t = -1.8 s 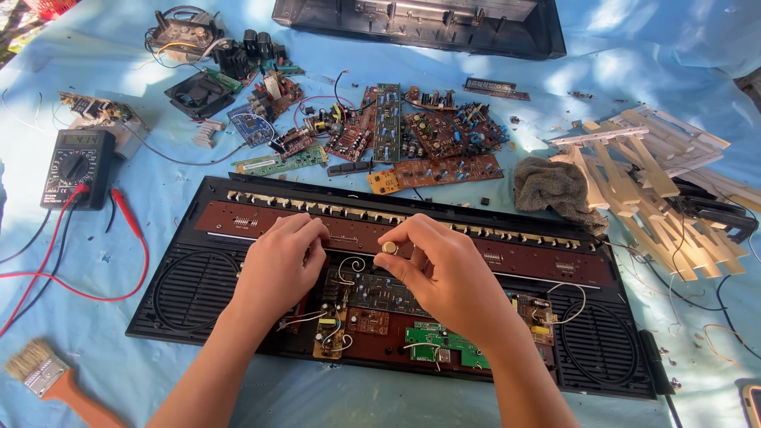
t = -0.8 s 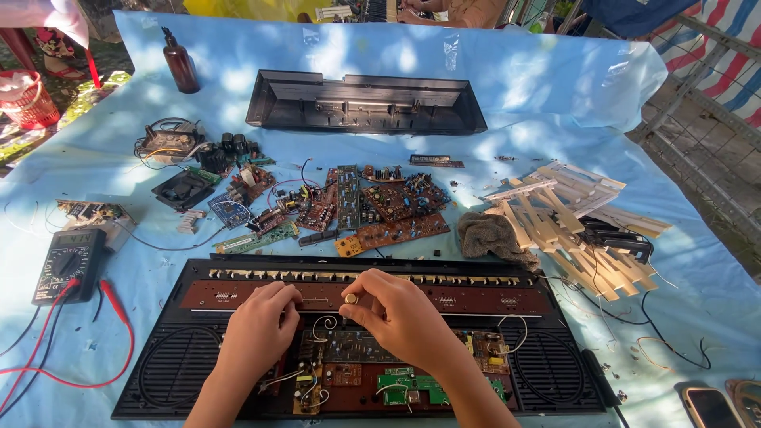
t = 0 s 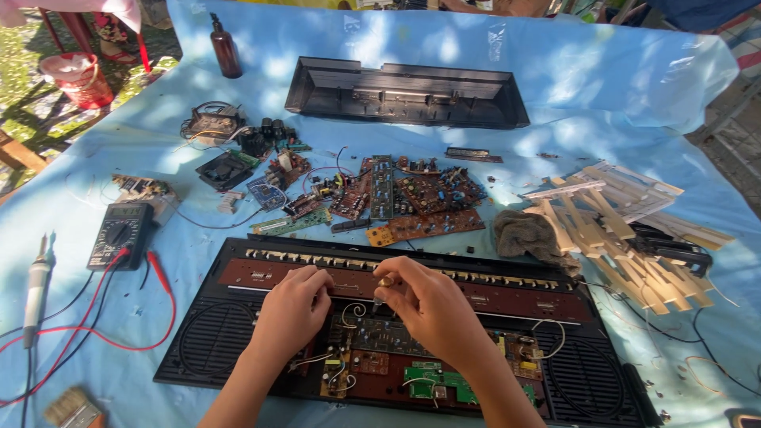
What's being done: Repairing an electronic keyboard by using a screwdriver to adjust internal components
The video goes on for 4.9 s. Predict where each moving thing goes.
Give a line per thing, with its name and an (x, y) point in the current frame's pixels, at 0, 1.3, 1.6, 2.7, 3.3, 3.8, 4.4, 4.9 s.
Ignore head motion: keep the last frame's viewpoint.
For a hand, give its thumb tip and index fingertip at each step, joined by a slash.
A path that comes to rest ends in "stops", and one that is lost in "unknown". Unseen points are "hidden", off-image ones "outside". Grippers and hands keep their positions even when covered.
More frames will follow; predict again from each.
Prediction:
small screwdriver with a round brass-colored cap: (385, 284) (377, 302) (377, 300) stops
right hand: (378, 294)/(374, 278) (375, 298)/(369, 289) (379, 295)/(375, 290) (377, 302)/(379, 298) (379, 299)/(378, 295) (380, 298)/(377, 293) (382, 298)/(376, 293) (388, 296)/(373, 284)

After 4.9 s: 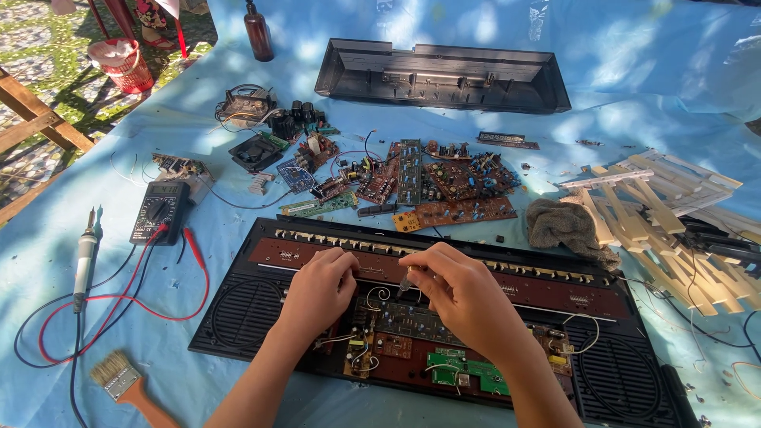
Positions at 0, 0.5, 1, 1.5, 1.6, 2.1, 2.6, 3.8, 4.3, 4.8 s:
right hand: (413, 279)/(398, 266) (413, 275)/(400, 263) (423, 264)/(405, 252) (404, 277)/(394, 258) (407, 274)/(396, 252) (410, 275)/(398, 240) (414, 266)/(399, 238) (412, 273)/(408, 268) (405, 279)/(402, 274) (405, 280)/(398, 269)

